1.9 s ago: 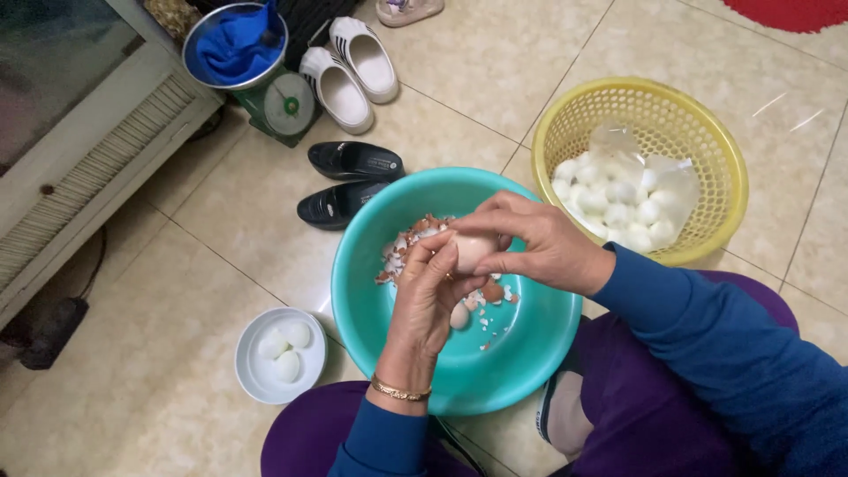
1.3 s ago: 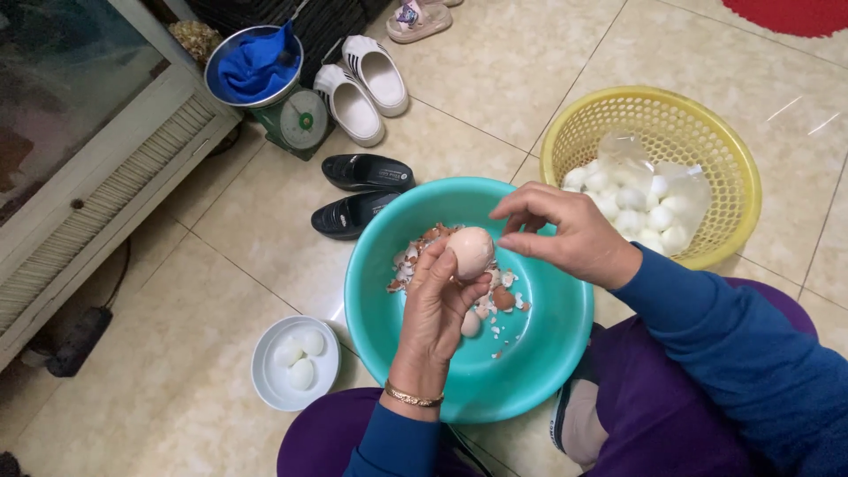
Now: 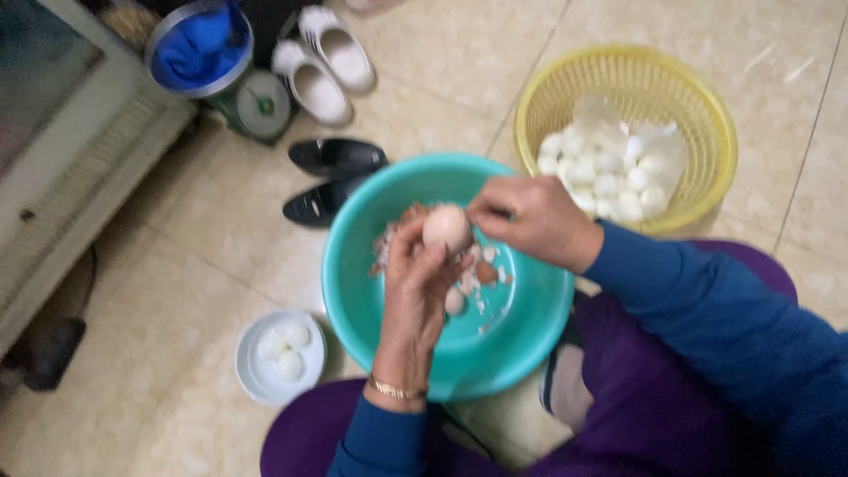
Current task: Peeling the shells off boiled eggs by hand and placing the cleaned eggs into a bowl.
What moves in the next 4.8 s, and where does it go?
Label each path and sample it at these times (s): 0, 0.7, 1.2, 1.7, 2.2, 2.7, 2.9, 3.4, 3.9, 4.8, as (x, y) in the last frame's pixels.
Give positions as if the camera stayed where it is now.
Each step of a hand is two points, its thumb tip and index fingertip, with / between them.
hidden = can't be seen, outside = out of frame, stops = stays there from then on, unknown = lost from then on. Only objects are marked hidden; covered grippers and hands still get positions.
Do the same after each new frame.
boiled egg: (447, 229) (440, 233) (446, 235) (453, 235) (458, 237) (454, 245) (455, 245) (458, 250) (461, 255) (463, 241)
left hand: (436, 243)/(424, 223) (446, 245)/(418, 222) (425, 240)/(436, 226) (456, 247)/(434, 220) (453, 246)/(440, 223) (425, 241)/(443, 233) (424, 241)/(440, 234) (432, 243)/(443, 238) (433, 246)/(459, 225) (443, 248)/(441, 219)
right hand: (477, 218)/(481, 220) (477, 215)/(473, 214) (479, 211)/(476, 210) (479, 212)/(477, 217) (492, 207)/(493, 215) (481, 215)/(472, 219) (478, 219)/(473, 220) (481, 211)/(491, 223) (497, 212)/(505, 213) (494, 231)/(487, 228)

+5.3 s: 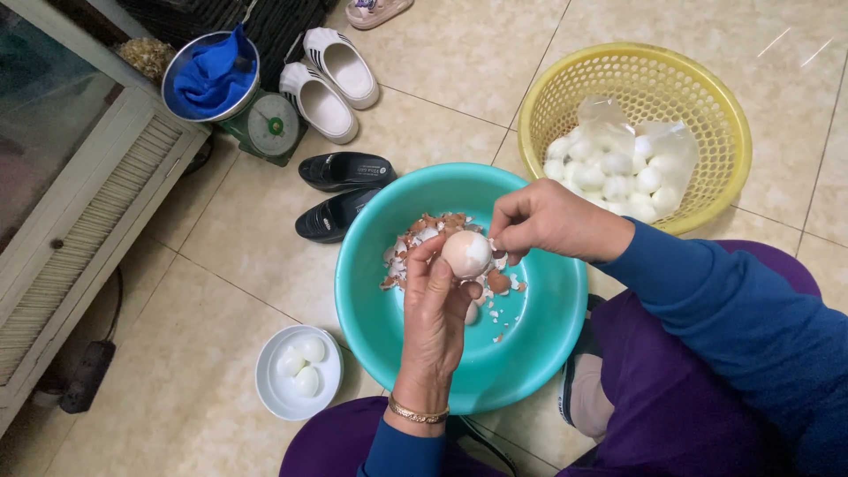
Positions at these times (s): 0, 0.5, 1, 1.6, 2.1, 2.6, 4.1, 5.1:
left hand: (442, 258)/(440, 233) (448, 262)/(456, 236) (431, 263)/(473, 245) (440, 261)/(469, 246) (441, 260)/(469, 245) (453, 262)/(469, 243) (473, 261)/(452, 241) (475, 269)/(446, 238)
right hand: (504, 246)/(497, 247) (509, 240)/(504, 243) (520, 224)/(517, 227) (490, 231)/(487, 232) (502, 227)/(501, 235) (513, 233)/(509, 233) (484, 248)/(484, 244) (496, 244)/(490, 239)

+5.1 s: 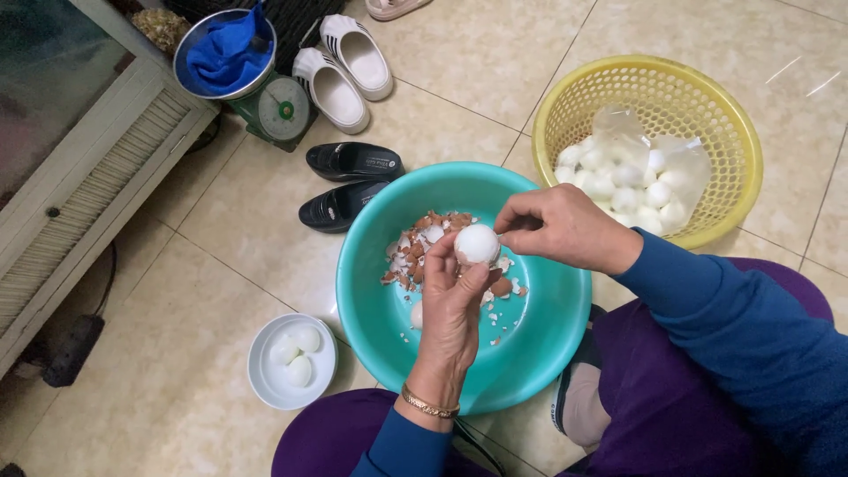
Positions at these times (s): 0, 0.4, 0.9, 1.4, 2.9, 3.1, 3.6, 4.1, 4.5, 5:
boiled egg: (477, 246) (482, 250) (476, 248) (479, 249) (480, 261) stops
left hand: (489, 265)/(459, 233) (503, 270)/(460, 234) (471, 258)/(464, 233) (480, 264)/(460, 240) (459, 263)/(482, 246) (471, 263)/(471, 240) (473, 260)/(470, 246) stops
right hand: (510, 242)/(504, 236) (513, 241)/(501, 241) (523, 236)/(516, 239) (508, 238)/(504, 230) (527, 216)/(533, 219) (515, 232)/(506, 227) (502, 237)/(501, 242) (501, 242)/(499, 241) (498, 248)/(498, 240) (504, 240)/(500, 238)

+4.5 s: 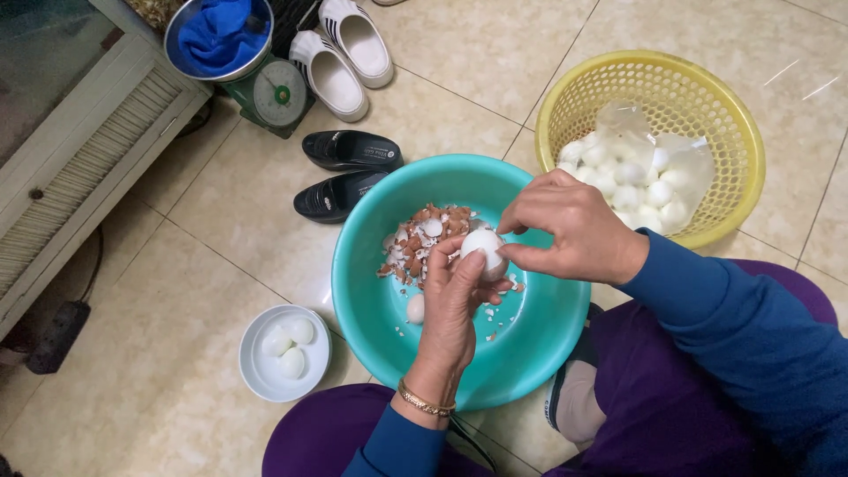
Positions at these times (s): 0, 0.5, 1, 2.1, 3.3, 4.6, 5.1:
boiled egg: (484, 254) (482, 256) (479, 252) (445, 244) (449, 251) (473, 245) (468, 253)
left hand: (477, 254)/(471, 240) (471, 255)/(469, 241) (470, 256)/(462, 241) (455, 245)/(433, 223) (439, 254)/(434, 231) (448, 249)/(452, 225) (467, 256)/(458, 237)
right hand: (503, 243)/(503, 234) (509, 234)/(505, 233) (499, 235)/(509, 234) (472, 217)/(474, 224) (525, 209)/(517, 203) (502, 241)/(499, 235) (503, 246)/(501, 239)

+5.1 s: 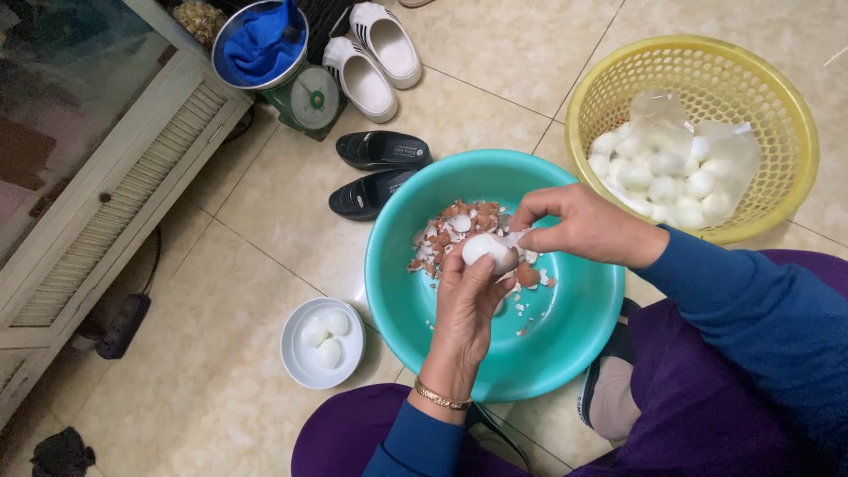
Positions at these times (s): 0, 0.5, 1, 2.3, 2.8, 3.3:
left hand: (487, 257)/(479, 238) (493, 263)/(481, 231) (513, 268)/(481, 236) (503, 268)/(480, 237) (489, 263)/(464, 232) (503, 271)/(463, 225)
right hand: (524, 246)/(522, 239) (539, 218)/(526, 188) (515, 250)/(517, 246) (532, 242)/(531, 236) (513, 253)/(520, 256) (544, 217)/(547, 216)

